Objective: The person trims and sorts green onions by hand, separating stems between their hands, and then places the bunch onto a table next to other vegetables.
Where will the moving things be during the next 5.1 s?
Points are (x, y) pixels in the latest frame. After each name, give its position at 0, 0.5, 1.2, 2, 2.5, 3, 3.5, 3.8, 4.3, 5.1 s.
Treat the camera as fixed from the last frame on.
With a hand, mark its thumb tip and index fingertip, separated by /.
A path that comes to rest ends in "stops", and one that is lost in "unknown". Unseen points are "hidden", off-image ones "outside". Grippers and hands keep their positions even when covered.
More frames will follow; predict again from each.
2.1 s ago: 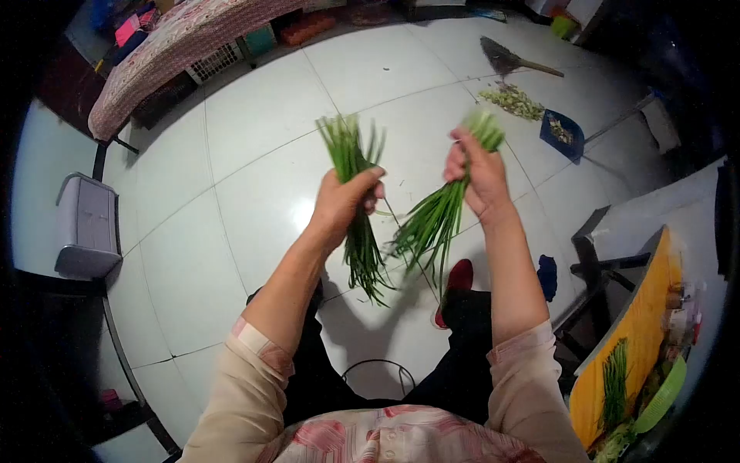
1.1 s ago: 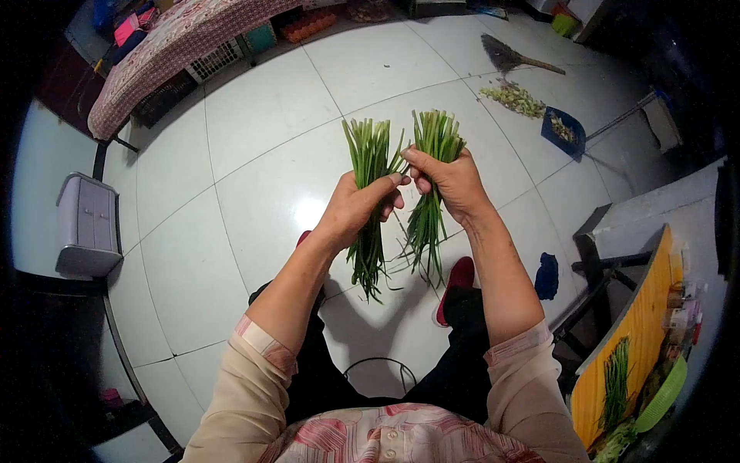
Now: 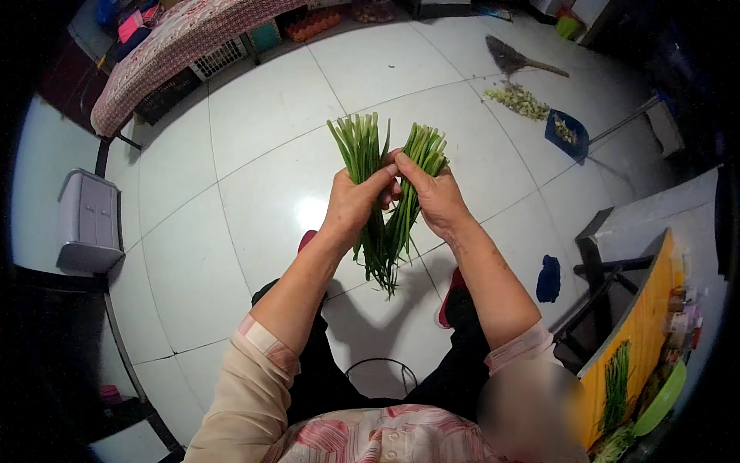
bunch of green onions: (370, 201) (367, 203) (364, 204) (357, 210) (392, 205) (419, 214) (433, 199) (438, 202) (415, 197) (379, 193)
bunch of green onions: (412, 194) (523, 149) (421, 193) (486, 154) (439, 195) (465, 201) (488, 211) (493, 214) (479, 192) (447, 175)
left hand: (394, 166)/(398, 163) (395, 174)/(400, 177) (390, 167)/(393, 175) (385, 183)/(390, 187) (430, 190)/(423, 196) (447, 190)/(444, 195) (454, 165)/(451, 174) (449, 162)/(452, 172) (434, 158)/(429, 160) (401, 162)/(400, 167)
right hand: (401, 156)/(388, 159) (518, 121)/(508, 125) (415, 148)/(405, 152) (541, 124)/(528, 121) (425, 153)/(421, 164) (446, 153)/(450, 160) (482, 153)/(488, 163) (490, 160)/(494, 165) (483, 142)/(468, 146) (463, 120)/(452, 124)

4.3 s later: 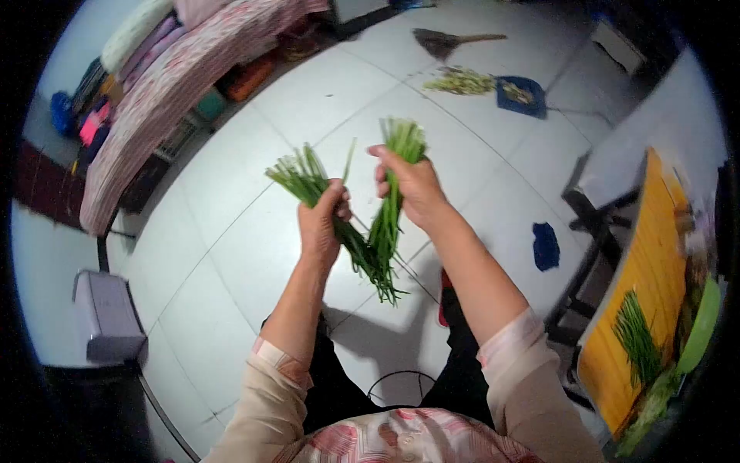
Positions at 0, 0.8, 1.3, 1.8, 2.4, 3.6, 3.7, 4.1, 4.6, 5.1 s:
bunch of green onions: (335, 222) (304, 230) (301, 236) (302, 238) (300, 231) (296, 235) (291, 240) (275, 237) (312, 241) (311, 238)
bunch of green onions: (394, 197) (356, 192) (376, 184) (340, 209) (351, 208) (366, 178) (391, 166) (397, 171) (346, 204) (359, 203)
left hand: (338, 182)/(339, 185) (311, 197)/(315, 201) (314, 204)/(316, 212) (318, 209)/(321, 216) (302, 195)/(309, 198) (307, 205)/(312, 208) (298, 206)/(303, 208) (275, 200)/(281, 201) (325, 210)/(338, 212) (320, 203)/(335, 203)
right hand: (377, 149)/(371, 157) (350, 138)/(346, 144) (356, 139)/(361, 150) (310, 182)/(316, 185) (329, 169)/(329, 172) (382, 117)/(377, 125) (432, 101)/(424, 109) (421, 102)/(417, 110) (318, 173)/(325, 179) (333, 163)/(335, 167)

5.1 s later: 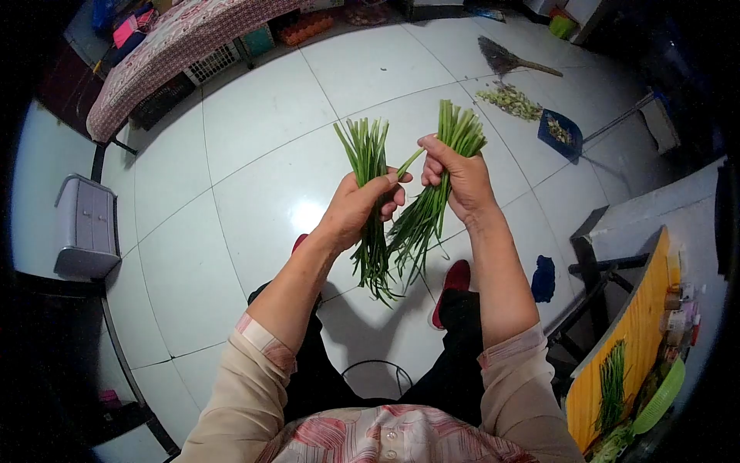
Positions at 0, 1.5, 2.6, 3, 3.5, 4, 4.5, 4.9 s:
bunch of green onions: (371, 208) (324, 193) (364, 176) (344, 176) (348, 171) (350, 172) (369, 169) (337, 239)
bunch of green onions: (437, 190) (483, 161) (426, 240) (448, 278) (456, 269) (458, 269) (452, 275) (411, 255)
left hand: (397, 176)/(407, 181) (338, 153)/(345, 151) (379, 171)/(380, 172) (354, 175)/(356, 172) (356, 166)/(357, 161) (357, 169)/(361, 170) (381, 159)/(389, 168) (358, 198)/(376, 211)
right hand: (425, 141)/(422, 145) (555, 133)/(545, 136) (434, 178)/(432, 189) (458, 218)/(455, 227) (456, 220)/(456, 227) (458, 221)/(459, 230) (457, 220)/(459, 228) (416, 193)/(411, 193)

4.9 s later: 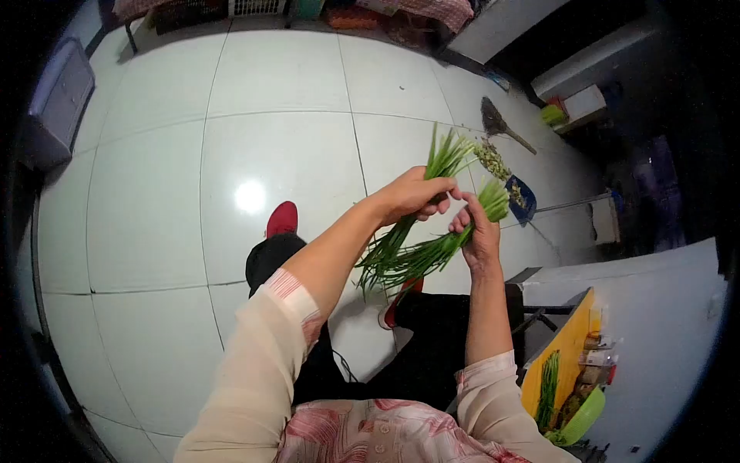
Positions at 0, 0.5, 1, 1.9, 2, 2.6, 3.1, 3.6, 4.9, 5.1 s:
bunch of green onions: (414, 208) (435, 212) (439, 198) (432, 198) (426, 197) (427, 195) (434, 208) (433, 198) (433, 192) (432, 189)
bunch of green onions: (449, 241) (476, 220) (479, 221) (475, 213) (480, 213) (488, 221) (478, 217) (485, 218) (472, 214) (467, 213)
left hand: (454, 184)/(456, 198) (466, 201)/(464, 214) (466, 187)/(459, 187) (459, 196)/(456, 195) (452, 193)/(449, 194) (454, 183)/(450, 189) (462, 201)/(457, 209) (462, 184)/(458, 192) (458, 179)/(453, 180) (458, 175)/(452, 177)
right hand: (473, 197)/(462, 196) (485, 188)/(476, 190) (503, 191)/(487, 183) (499, 183)/(488, 182) (519, 193)/(511, 190) (517, 194)/(510, 194) (485, 183)/(477, 185) (495, 185)/(489, 193) (486, 181)/(479, 181) (484, 180)/(475, 179)

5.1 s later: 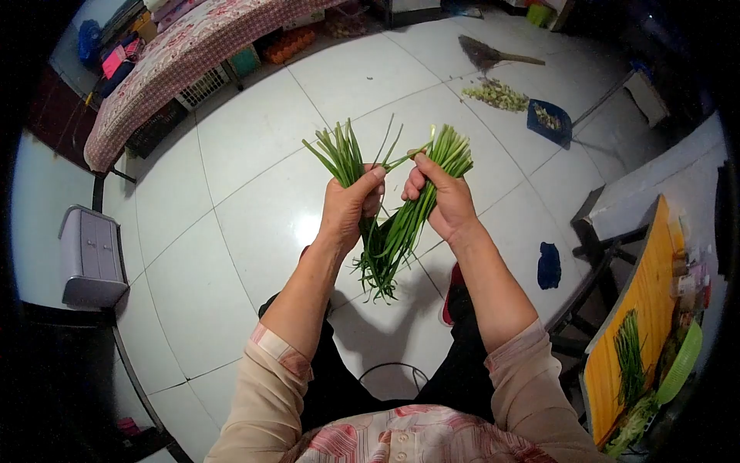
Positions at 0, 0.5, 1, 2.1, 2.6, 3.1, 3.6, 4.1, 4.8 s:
bunch of green onions: (360, 203) (360, 203) (345, 199) (363, 205) (368, 210) (370, 209) (370, 209) (372, 210) (365, 204)
bunch of green onions: (420, 205) (409, 206) (466, 181) (417, 203) (427, 194) (426, 198) (428, 196) (429, 197) (422, 195)
left hand: (381, 170)/(381, 174) (385, 171)/(382, 169) (365, 168)/(364, 168) (380, 170)/(386, 179) (392, 179)/(399, 189) (393, 180)/(402, 190) (392, 180)/(401, 189) (395, 183)/(402, 191) (386, 177)/(395, 180)
right hand: (420, 156)/(413, 160) (405, 163)/(394, 161) (497, 136)/(493, 139) (404, 164)/(400, 167) (423, 152)/(417, 153) (418, 154)/(414, 156) (423, 153)/(423, 160) (424, 152)/(421, 156) (422, 152)/(412, 151)

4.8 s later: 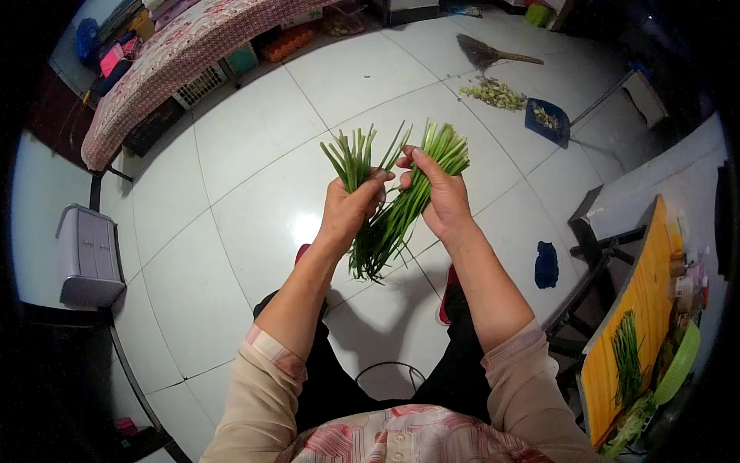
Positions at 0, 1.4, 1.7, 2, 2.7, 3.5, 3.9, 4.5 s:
bunch of green onions: (360, 204) (307, 200) (283, 199) (341, 215) (365, 221) (359, 212) (350, 205) (359, 205)
bunch of green onions: (417, 194) (474, 193) (476, 187) (429, 208) (414, 208) (415, 206) (411, 205) (405, 202)
left hand: (381, 176)/(390, 180) (320, 164)/(326, 163) (286, 155)/(290, 153) (360, 176)/(368, 182) (397, 194)/(405, 204) (383, 178)/(391, 191) (368, 171)/(372, 177) (382, 179)/(387, 181)
right hand: (417, 151)/(408, 150) (539, 139)/(529, 140) (530, 138)/(517, 142) (425, 156)/(422, 172) (395, 169)/(393, 171) (404, 164)/(403, 169) (412, 156)/(398, 157) (395, 165)/(388, 171)

